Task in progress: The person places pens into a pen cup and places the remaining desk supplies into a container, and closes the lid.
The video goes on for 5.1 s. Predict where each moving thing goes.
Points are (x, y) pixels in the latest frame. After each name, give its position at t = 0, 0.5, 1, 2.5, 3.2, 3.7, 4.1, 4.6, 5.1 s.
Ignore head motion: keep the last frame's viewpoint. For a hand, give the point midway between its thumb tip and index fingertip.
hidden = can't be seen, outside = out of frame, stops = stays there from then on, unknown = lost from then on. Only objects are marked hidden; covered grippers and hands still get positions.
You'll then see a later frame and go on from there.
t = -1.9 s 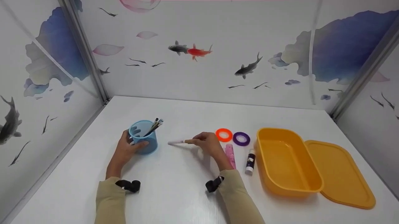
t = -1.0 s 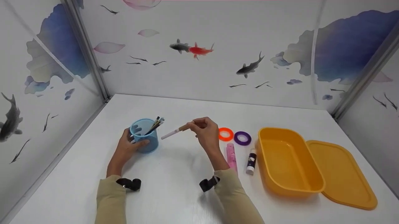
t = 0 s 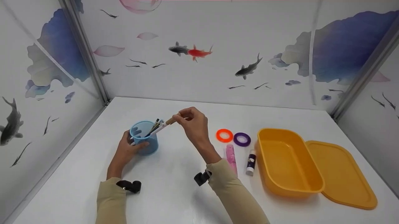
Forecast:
white pen with tan cap: (163, 126) (157, 128) (151, 131) stops
right hand: (180, 116) (172, 118) (163, 123) (170, 135) (214, 131) (259, 127) (289, 125) (316, 131) (319, 143)

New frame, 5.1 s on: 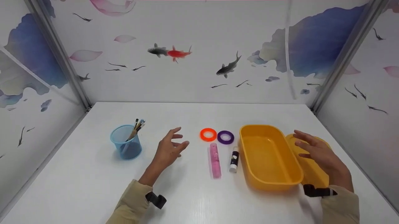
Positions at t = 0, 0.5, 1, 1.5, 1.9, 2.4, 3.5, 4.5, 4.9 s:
pink glue tube: (215, 161) (215, 161) (215, 161) (216, 161) (215, 161) (221, 160) (262, 151) (277, 163) (282, 166)
left hand: (188, 136) (204, 142) (213, 146) (219, 149) (217, 150) (223, 147) (264, 141) unknown
right hand: (297, 136) (292, 141) stops

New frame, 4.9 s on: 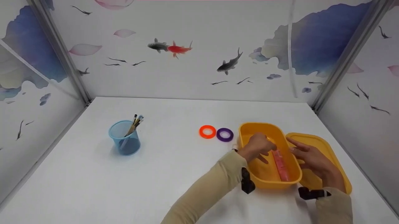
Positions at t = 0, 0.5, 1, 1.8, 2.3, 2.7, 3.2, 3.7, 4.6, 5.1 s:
black and white glue stick: (235, 148) (235, 148) (235, 148) (233, 158) (230, 158) (234, 151) (241, 145) (258, 147) (271, 160) (272, 162)
left hand: (274, 145) (257, 134) (241, 138) (236, 150) (235, 149) (238, 143) (245, 138) (261, 139) (272, 154) (267, 143)

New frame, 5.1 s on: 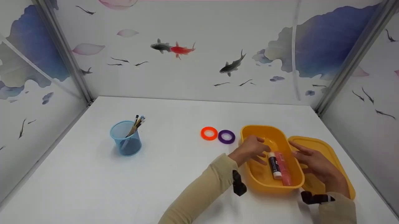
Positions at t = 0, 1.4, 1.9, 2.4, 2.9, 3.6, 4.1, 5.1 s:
orange tape roll: (209, 133) (209, 133) (209, 133) (209, 133) (210, 133) (212, 129) (224, 129) (261, 148)
left hand: (269, 147) (216, 122) (210, 127) (212, 131) (213, 132) (216, 128) (228, 129) (266, 148)

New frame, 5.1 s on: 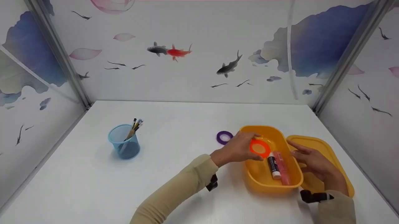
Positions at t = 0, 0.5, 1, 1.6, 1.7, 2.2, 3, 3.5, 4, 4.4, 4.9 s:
orange tape roll: (259, 149) (264, 160) (259, 171) stops
purple tape roll: (224, 138) (224, 138) (224, 138) (224, 138) (224, 138) (224, 138) (225, 138) (225, 138) (221, 136) (220, 129) (236, 128)
left hand: (264, 148) (268, 159) (267, 155) (243, 134) (239, 133) (229, 134) (228, 137) (228, 137) (224, 134) (224, 127) (239, 127)

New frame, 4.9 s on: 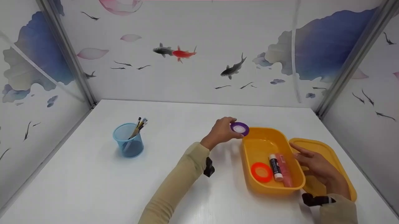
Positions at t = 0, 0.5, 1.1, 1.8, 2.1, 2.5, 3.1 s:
purple tape roll: (239, 129) (253, 137) (262, 149) (255, 155) stops
left hand: (242, 128) (256, 137) (266, 150) (260, 136) (254, 134) (247, 143) (248, 147)

